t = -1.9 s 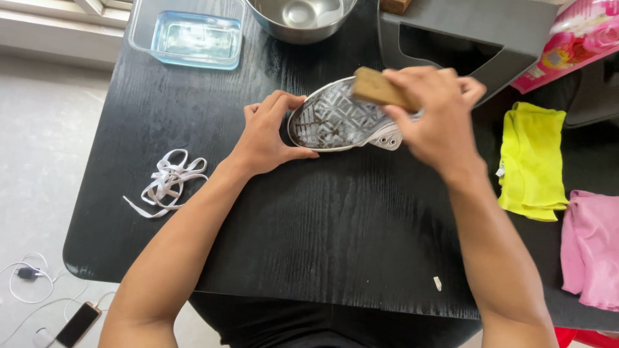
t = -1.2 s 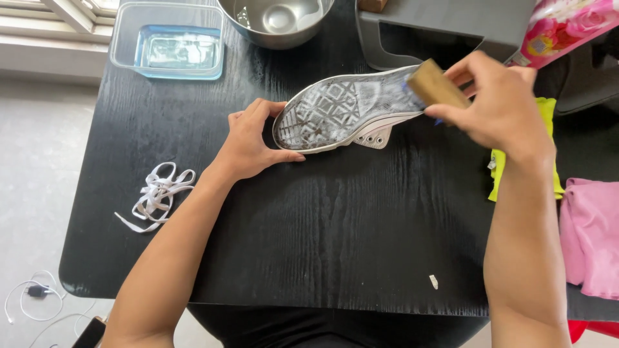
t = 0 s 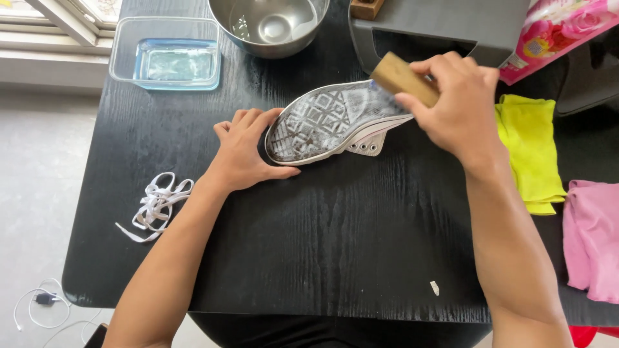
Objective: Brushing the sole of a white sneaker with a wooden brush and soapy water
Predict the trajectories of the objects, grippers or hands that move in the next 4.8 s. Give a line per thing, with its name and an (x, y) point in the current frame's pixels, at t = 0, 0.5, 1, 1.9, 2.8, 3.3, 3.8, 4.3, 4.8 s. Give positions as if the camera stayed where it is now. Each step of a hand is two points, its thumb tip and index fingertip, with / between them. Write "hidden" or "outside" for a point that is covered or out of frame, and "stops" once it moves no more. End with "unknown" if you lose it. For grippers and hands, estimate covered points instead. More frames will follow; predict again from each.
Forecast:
wooden scrub brush with blue bristles: (406, 83) (431, 74) (411, 96) (439, 87) (426, 98) (412, 99) (401, 99) (390, 98) (384, 97)
right hand: (397, 98)/(412, 73) (420, 87)/(440, 67) (398, 117)/(419, 92) (428, 105)/(450, 85) (414, 119)/(440, 98) (401, 117)/(427, 98) (390, 115)/(411, 95) (380, 115)/(399, 90) (374, 116)/(398, 94)

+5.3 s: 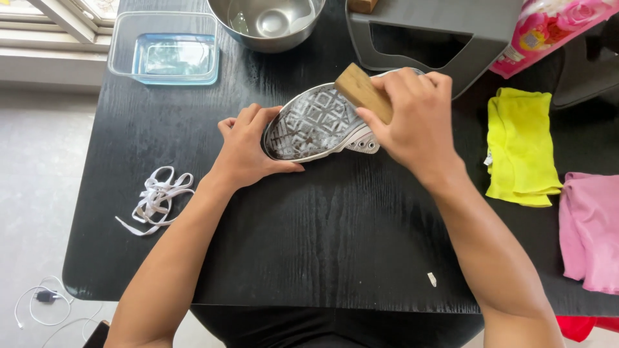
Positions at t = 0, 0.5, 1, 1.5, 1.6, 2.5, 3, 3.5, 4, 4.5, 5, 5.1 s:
wooden scrub brush with blue bristles: (367, 95) (375, 90) (435, 72) (430, 89) (434, 90) (387, 107) (381, 105) (404, 104) (388, 91) (376, 86) (402, 76) (426, 67)
right hand: (358, 113)/(374, 84) (367, 108)/(381, 84) (424, 84)/(444, 66) (419, 111)/(443, 87) (421, 112)/(448, 90) (378, 128)/(395, 105) (383, 124)/(380, 96) (404, 120)/(408, 99) (385, 105)/(385, 80) (375, 104)/(375, 74) (400, 91)/(403, 64) (422, 82)/(429, 53)

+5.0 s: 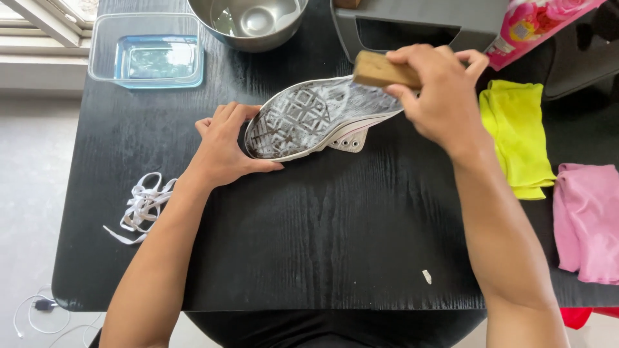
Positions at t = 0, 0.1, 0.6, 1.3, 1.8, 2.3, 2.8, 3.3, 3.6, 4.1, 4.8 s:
wooden scrub brush with blue bristles: (389, 72) (413, 62) (435, 63) (402, 75) (392, 86) (413, 77) (430, 79) (421, 86) (398, 86) (390, 85) (396, 74)
right hand: (387, 88)/(389, 60) (409, 78)/(415, 48) (428, 76)/(442, 49) (395, 92)/(407, 65) (383, 105)/(396, 79) (404, 94)/(417, 69) (416, 104)/(444, 75) (413, 110)/(433, 80) (391, 104)/(405, 81) (384, 105)/(393, 74) (386, 90)/(404, 65)

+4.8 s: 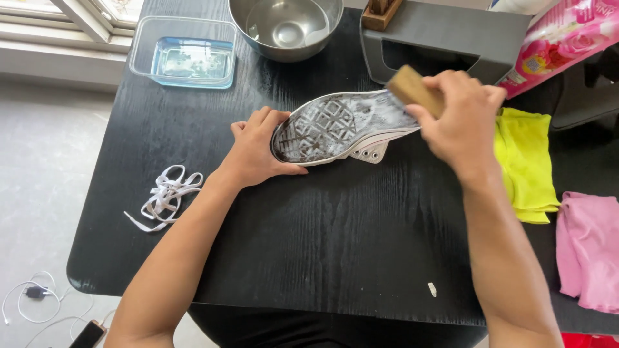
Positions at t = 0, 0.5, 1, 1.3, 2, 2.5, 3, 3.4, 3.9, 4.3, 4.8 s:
wooden scrub brush with blue bristles: (418, 94) (443, 87) (439, 85) (453, 81) (446, 106) (444, 105) (428, 95) (439, 104) (410, 122) (443, 110) (430, 95)
right hand: (407, 107)/(425, 86) (435, 101)/(450, 82) (433, 98)/(446, 73) (444, 95)/(457, 68) (439, 125)/(454, 102) (432, 121)/(457, 104) (418, 109)/(436, 90) (428, 120)/(450, 104) (405, 140)/(419, 120) (432, 128)/(453, 107) (419, 109)/(435, 86)

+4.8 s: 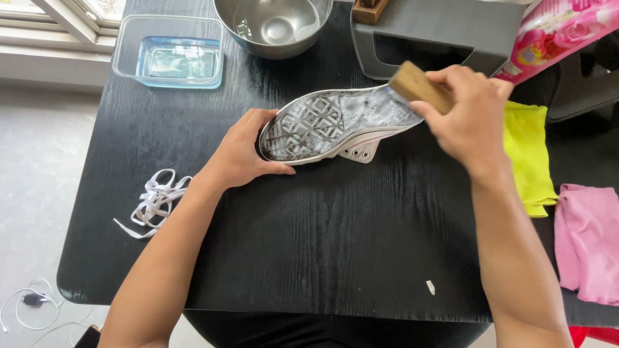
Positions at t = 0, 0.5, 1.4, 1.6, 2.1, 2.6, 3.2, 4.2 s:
wooden scrub brush with blue bristles: (423, 90) (406, 88) (420, 104) (389, 111) (383, 104) (405, 113) (433, 106) (439, 88)
right hand: (412, 104)/(427, 81) (403, 104)/(411, 75) (412, 120)/(419, 97) (385, 128)/(388, 102) (383, 118)/(382, 92) (404, 128)/(405, 106) (429, 125)/(440, 101) (429, 99)/(455, 84)

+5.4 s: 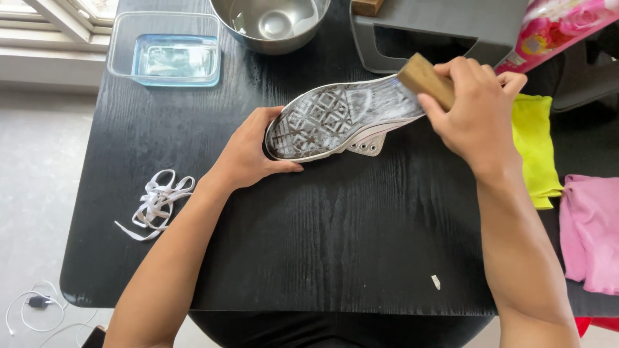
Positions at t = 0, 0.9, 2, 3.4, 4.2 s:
wooden scrub brush with blue bristles: (428, 84) (426, 100) (426, 98) (416, 93) (409, 107)
right hand: (422, 98)/(438, 78) (421, 113)/(424, 92) (421, 113)/(423, 95) (410, 111)/(419, 94) (412, 116)/(407, 106)

